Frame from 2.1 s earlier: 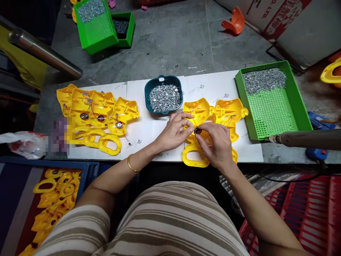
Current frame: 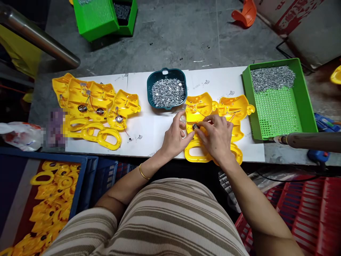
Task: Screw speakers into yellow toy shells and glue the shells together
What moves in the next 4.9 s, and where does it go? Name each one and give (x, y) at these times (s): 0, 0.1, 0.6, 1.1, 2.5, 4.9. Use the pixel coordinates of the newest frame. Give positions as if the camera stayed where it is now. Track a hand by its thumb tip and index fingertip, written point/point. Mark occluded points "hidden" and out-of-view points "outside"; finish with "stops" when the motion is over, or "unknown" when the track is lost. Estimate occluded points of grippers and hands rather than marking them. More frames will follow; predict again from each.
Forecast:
yellow toy shell with loop handle: (198, 121) (198, 121) (199, 123) (198, 128) (196, 128) (195, 130)
left hand: (193, 132)/(184, 110) (192, 131)/(186, 107) (194, 129)/(195, 105) (191, 133)/(194, 108) (193, 150)/(188, 145) unknown
right hand: (198, 127)/(198, 124) (198, 127)/(197, 124) (201, 128)/(198, 126) (223, 126)/(221, 121) (199, 141)/(200, 140) unknown

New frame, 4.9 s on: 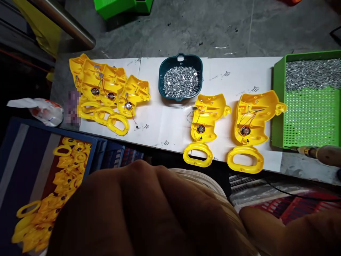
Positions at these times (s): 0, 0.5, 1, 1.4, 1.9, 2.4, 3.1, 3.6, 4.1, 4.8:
yellow toy shell with loop handle: (205, 127) (205, 127) (205, 127) (204, 129) (207, 131) (207, 131) (209, 131) stops
small round wired speaker: (201, 129) (201, 129) (201, 129) (201, 129) (207, 129) (208, 130) (210, 130) (212, 129) (212, 129) (210, 135)

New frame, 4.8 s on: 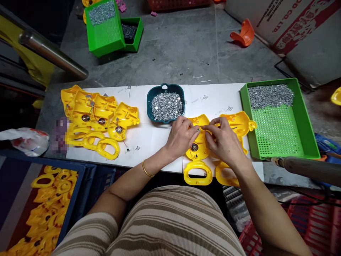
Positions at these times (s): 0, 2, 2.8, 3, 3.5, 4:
yellow toy shell with loop handle: (198, 144) (199, 151) (200, 152) (200, 152) (200, 151) (198, 146)
grey electric screwdriver: (313, 169) outside outside outside outside (320, 147)
left hand: (198, 131)/(198, 128) (199, 135)/(197, 134) (199, 136)/(197, 135) (199, 136)/(198, 134) (199, 136)/(197, 134) (201, 131)/(197, 131)
right hand: (207, 132)/(203, 128) (303, 171)/(323, 156) (337, 141)/(340, 120) (340, 136)/outside (335, 131)/(336, 114) (271, 143)/(261, 141)

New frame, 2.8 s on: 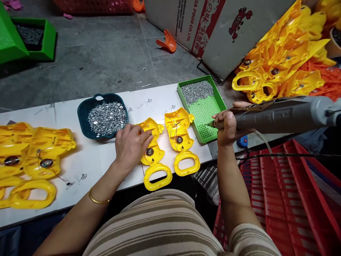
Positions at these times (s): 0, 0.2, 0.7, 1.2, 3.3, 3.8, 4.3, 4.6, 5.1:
yellow toy shell with loop handle: (154, 149) (154, 149) (154, 149) (149, 144) (143, 149) (143, 143) stops
grey electric screwdriver: (280, 117) (278, 113) (273, 108) (199, 121) (215, 119) (244, 122) (241, 126) (246, 128) (269, 115)
left hand: (151, 135)/(150, 133) (151, 135)/(150, 132) (150, 134)/(150, 133) (151, 129)/(149, 130) (149, 130)/(148, 131) (176, 123)/(176, 125) (178, 128)/(182, 123) (177, 130)/(180, 125) (178, 129)/(178, 130)
right hand: (230, 111)/(230, 96) (230, 107)/(235, 90) (227, 105)/(229, 92) (168, 127)/(168, 127) (185, 126)/(186, 105) (206, 125)/(213, 112) (196, 132)/(200, 119) (206, 133)/(212, 121) (245, 113)/(245, 104)

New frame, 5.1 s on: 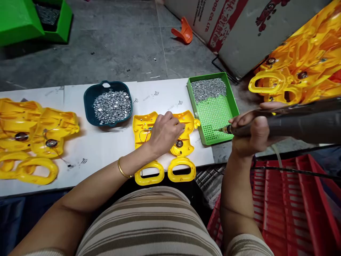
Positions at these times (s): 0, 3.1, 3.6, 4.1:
grey electric screwdriver: (293, 124) hidden (237, 109) (262, 120)

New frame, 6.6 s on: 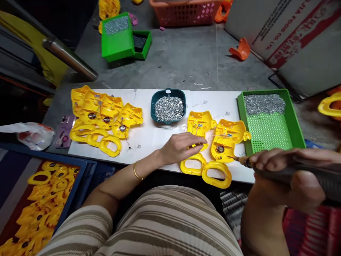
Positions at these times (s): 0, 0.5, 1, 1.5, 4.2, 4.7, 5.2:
grey electric screwdriver: (304, 174) (300, 183) (287, 174) (289, 175) (305, 170) hidden hidden
left hand: (201, 142)/(204, 140) (210, 162)/(214, 156) (211, 159)/(213, 154) (211, 160)/(214, 153) (211, 188)/(224, 173) (213, 176)/(221, 163) (179, 109)/(179, 109)
right hand: (303, 178)/(308, 158) (292, 185)/(292, 166) (278, 170)/(281, 158) (279, 172)/(280, 158) (252, 158)/(261, 157) unknown

